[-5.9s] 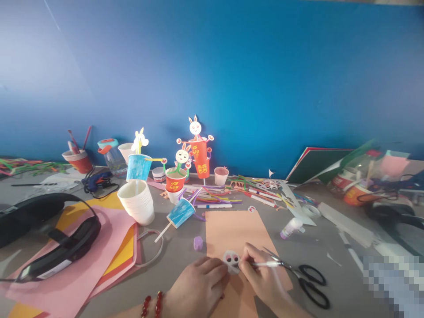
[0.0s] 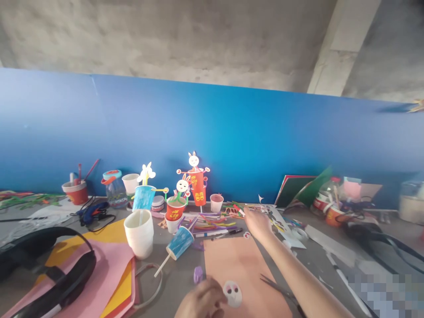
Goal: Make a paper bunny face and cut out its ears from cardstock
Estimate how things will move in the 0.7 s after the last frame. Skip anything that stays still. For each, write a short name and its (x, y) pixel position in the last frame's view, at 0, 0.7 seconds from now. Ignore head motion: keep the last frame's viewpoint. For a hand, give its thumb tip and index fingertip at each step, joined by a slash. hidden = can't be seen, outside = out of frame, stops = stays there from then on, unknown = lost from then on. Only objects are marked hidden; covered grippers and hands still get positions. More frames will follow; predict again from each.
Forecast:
white marker with red end: (248, 216) (248, 290)
left hand: (217, 304)/(227, 291) (229, 316)/outside
right hand: (246, 217)/(245, 218) (218, 301)/outside

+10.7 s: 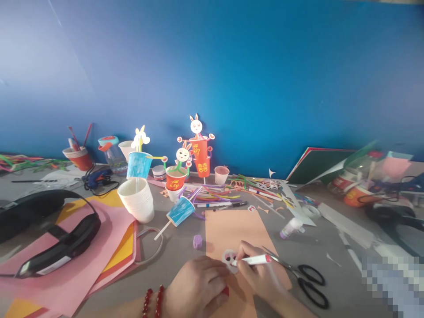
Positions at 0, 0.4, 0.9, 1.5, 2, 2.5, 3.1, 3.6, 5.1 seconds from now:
right hand: (242, 257)/(243, 267) (241, 257)/(244, 267) (242, 254)/(247, 266) (242, 254)/(248, 266) (246, 255)/(252, 267) (246, 255)/(252, 266) (245, 255)/(251, 266) (246, 256)/(253, 266) (237, 259)/(241, 266)

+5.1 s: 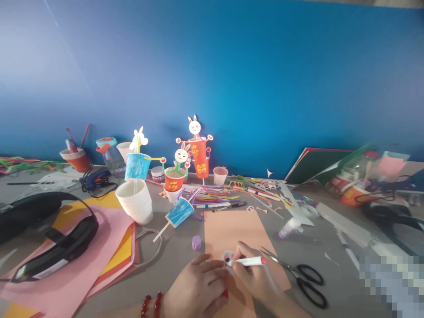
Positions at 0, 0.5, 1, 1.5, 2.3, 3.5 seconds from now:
white marker with red end: (249, 261) (250, 261) (249, 261) (249, 261) (262, 248) hidden
red marker cap: (225, 292) (225, 293) (225, 294) (225, 293) (222, 285) (221, 269)
left hand: (228, 297)/(228, 298) (228, 297)/(229, 298) (230, 296)/(228, 298) (229, 294)/(229, 298) (224, 285)/(230, 286) (223, 274)/(224, 277)
right hand: (236, 260)/(240, 267) (237, 258)/(242, 267) (236, 260)/(239, 267) (237, 259)/(241, 267) (245, 242)/(246, 249) unknown

